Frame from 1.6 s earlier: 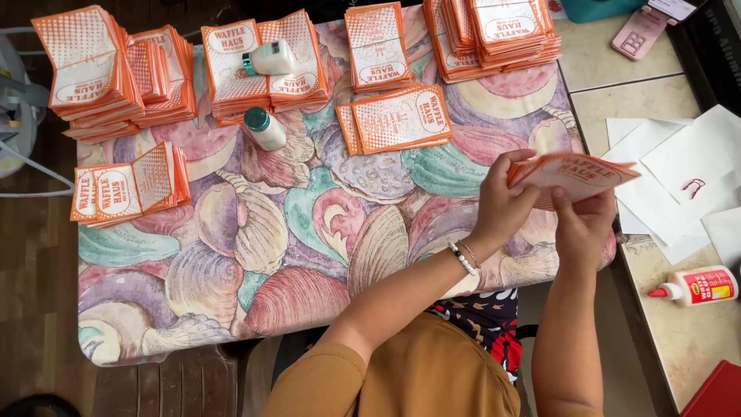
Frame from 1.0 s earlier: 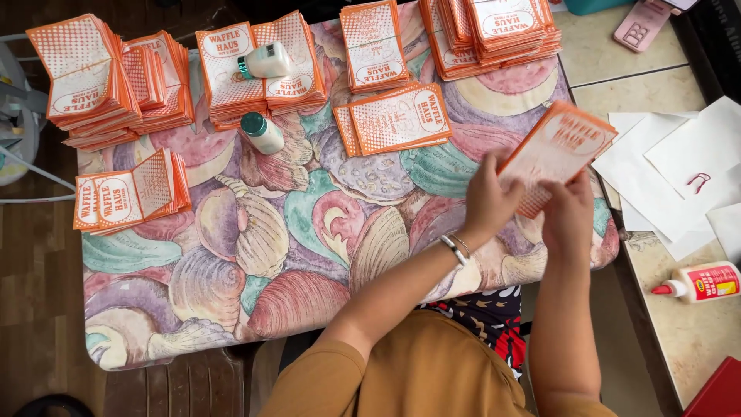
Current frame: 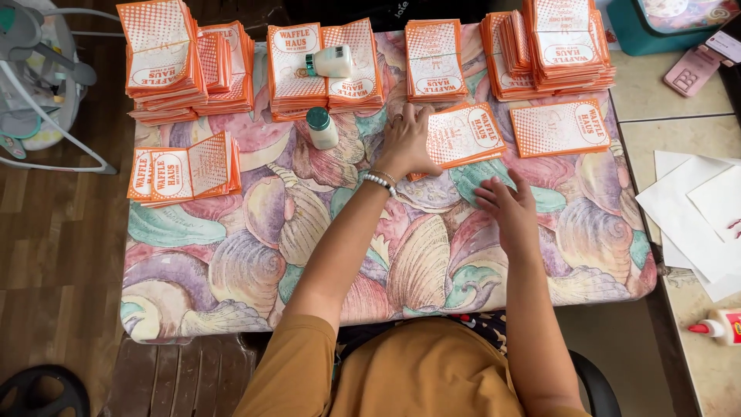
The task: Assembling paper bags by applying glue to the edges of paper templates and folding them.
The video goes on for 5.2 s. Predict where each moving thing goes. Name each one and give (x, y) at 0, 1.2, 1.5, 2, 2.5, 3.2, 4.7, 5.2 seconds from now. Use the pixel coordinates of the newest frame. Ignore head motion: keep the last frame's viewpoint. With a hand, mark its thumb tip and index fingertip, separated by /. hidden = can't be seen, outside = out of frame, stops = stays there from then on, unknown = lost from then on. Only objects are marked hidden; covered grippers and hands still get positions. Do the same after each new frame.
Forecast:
stack of orange Waffle Haus templates: (456, 137) (459, 149) (450, 154) (452, 155) (449, 155) (418, 139) (442, 140) (443, 141)
orange and white bag template: hidden hidden (490, 149) (498, 151) (499, 152) (510, 208) (515, 216) (504, 214)
left hand: (436, 172)/(429, 116) (425, 160)/(428, 160) (436, 169)/(420, 163) (418, 157)/(418, 162) (429, 164)/(420, 162) (400, 147)/(396, 145) (444, 132)/(447, 113) (495, 223)/(469, 178)
right hand: (495, 179)/(511, 172) (456, 163)/(477, 149) (471, 157)/(486, 164) (484, 158)/(491, 165) (489, 157)/(495, 158) (513, 216)/(516, 208) (516, 229)/(558, 213) (496, 239)/(537, 213)

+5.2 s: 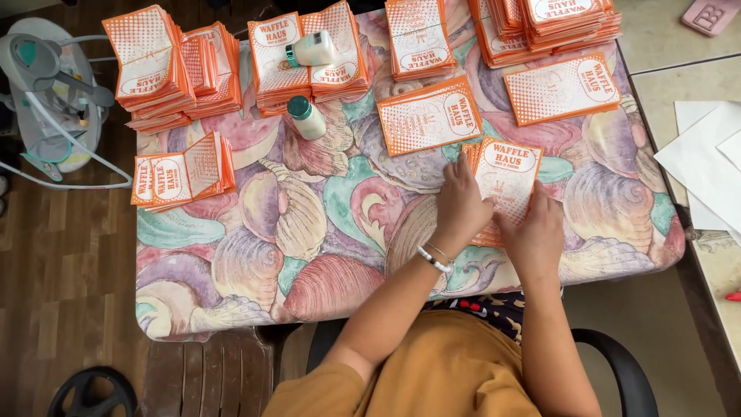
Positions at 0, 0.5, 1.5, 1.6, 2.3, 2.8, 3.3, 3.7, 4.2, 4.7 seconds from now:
orange and white bag template: (502, 189) (524, 185) (481, 191) (486, 194) (469, 213) (452, 225) (466, 222) (476, 223) (533, 212) (561, 204)
orange and white bag template: hidden hidden hidden hidden hidden (361, 246) (363, 239) (345, 250) stops
left hand: (493, 199)/(462, 154) (492, 184)/(505, 171) (458, 196)/(460, 177) (456, 195)/(460, 183) (434, 221)/(435, 217) (356, 245)/(327, 218) (408, 278)/(419, 244) (388, 282)/(396, 250) (450, 294)/(463, 264) (477, 289)/(493, 262)
right hand: (497, 216)/(539, 184) (526, 194)/(584, 158) (483, 203)/(493, 176) (484, 205)/(494, 178) (481, 215)/(485, 219) (466, 229)/(471, 226) (481, 221)/(489, 217) (490, 219)/(510, 241) (548, 209)/(565, 228) (579, 203)/(586, 208)

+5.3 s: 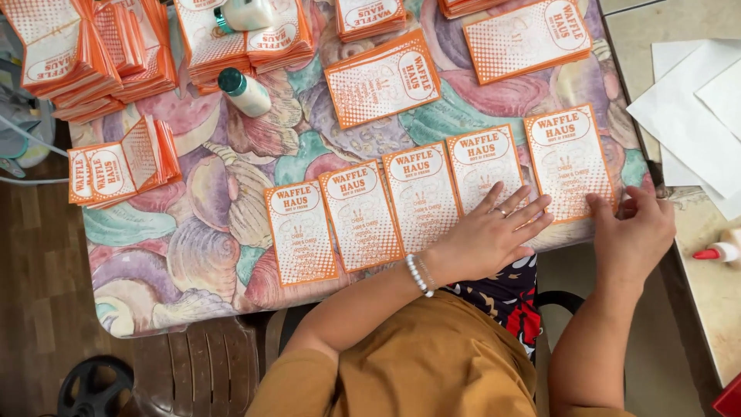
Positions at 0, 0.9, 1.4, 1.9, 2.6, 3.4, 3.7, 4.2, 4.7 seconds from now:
orange and white bag template: (571, 163) (491, 174) (522, 186) (556, 165) stops
white glue bottle with red nozzle: (726, 249) (726, 249) (726, 249) (726, 249) outside (573, 240) (586, 236) (581, 239) (567, 247)
left hand: (531, 250)/(550, 217) (488, 182)/(456, 137) (540, 187)/(485, 127) (515, 191)/(578, 179) (539, 208)/(567, 189) (513, 225)/(553, 200) stops
right hand: (593, 197)/(625, 190) (555, 226)/(556, 193) (577, 202)/(577, 198) (615, 187)/(678, 174) (730, 228)/(738, 228) (549, 230)/(563, 247) (564, 225)/(581, 238) (559, 227)/(571, 240) (545, 235)/(563, 250)

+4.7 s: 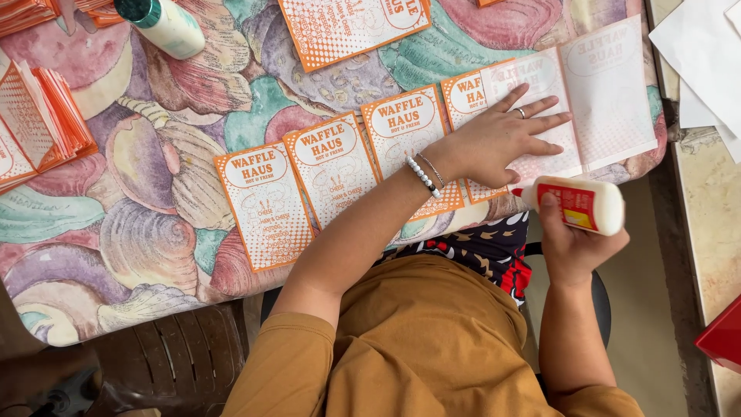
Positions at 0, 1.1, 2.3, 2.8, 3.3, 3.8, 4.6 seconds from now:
orange and white bag template: (570, 107) (570, 107) (570, 107) (570, 107) (570, 107) (570, 107) (573, 89)
white glue bottle with red nozzle: (574, 203) (640, 189) (699, 196) (486, 256) (408, 218) (645, 221) (677, 212)
left hand: (513, 178)/(561, 152) (512, 181)/(561, 152) (546, 162)/(568, 128) outside/(371, 49) (164, 244)/(352, 260) (555, 87)/(599, 47) (525, 77)/(528, 24)
right hand: (550, 192)/(569, 206) (620, 172)/(630, 178) (682, 184)/(697, 182) (456, 274)/(442, 242) (399, 231)/(406, 222) (615, 225)/(594, 202) (659, 204)/(664, 195)

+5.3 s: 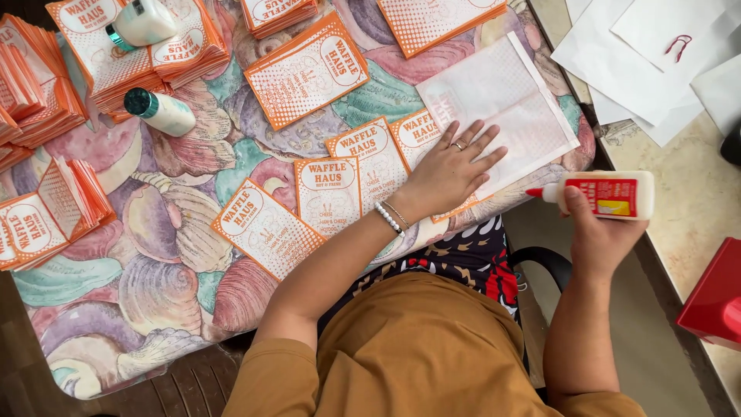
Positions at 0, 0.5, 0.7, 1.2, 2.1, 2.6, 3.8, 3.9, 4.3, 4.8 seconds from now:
white glue bottle with red nozzle: (601, 195) (538, 191) (530, 193) (532, 194) (588, 172) (601, 165) (627, 159) (635, 154) (659, 153) (713, 176)
left hand: (489, 175)/(505, 150) (483, 188)/(504, 157) (483, 186)/(504, 155) (483, 186)/(503, 155) (484, 187)/(504, 156) (483, 187)/(504, 156) (482, 187)/(502, 156) (483, 187)/(503, 156) (484, 187)/(503, 155) (424, 110)/(440, 135)
right hand: (572, 184)/(588, 180) (502, 189)/(525, 182) (503, 188)/(515, 185) (503, 187)/(512, 183) (564, 158)/(577, 160) (578, 150)/(595, 157) (599, 144)/(614, 152) (611, 137)/(620, 145) (631, 140)/(676, 157) (709, 154)/(731, 174)

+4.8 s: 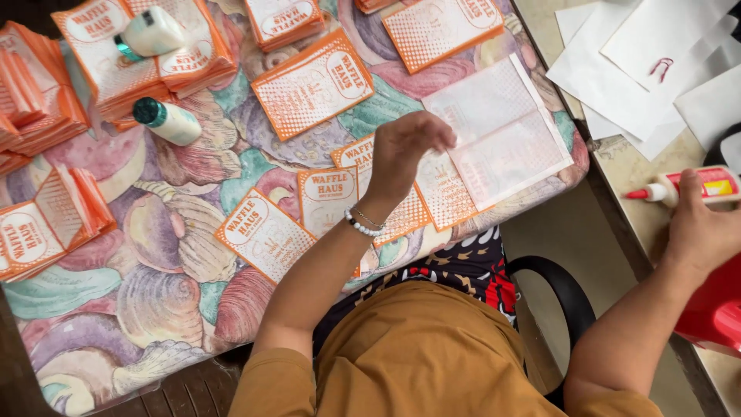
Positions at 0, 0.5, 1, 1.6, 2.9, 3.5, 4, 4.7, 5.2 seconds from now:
orange and white bag template: (497, 132) (497, 132) (497, 132) (496, 126) (518, 180) (493, 207) (470, 229) (463, 232) (450, 226)
left hand: (434, 124)/(446, 148) (429, 404)/(420, 296) (443, 132)/(427, 112) (467, 153)/(431, 86) (518, 142)/(515, 120) (494, 214)/(475, 189) (447, 213)/(440, 201) (437, 220)/(434, 218) (407, 211)/(406, 212)
right hand: (690, 168)/(711, 186) (349, 257)/(317, 239) (453, 157)/(461, 118) (505, 103)/(495, 70) (569, 211)/(579, 195) (528, 196)/(602, 154) (499, 212)/(560, 167) (503, 217)/(546, 181) (505, 217)/(511, 195)

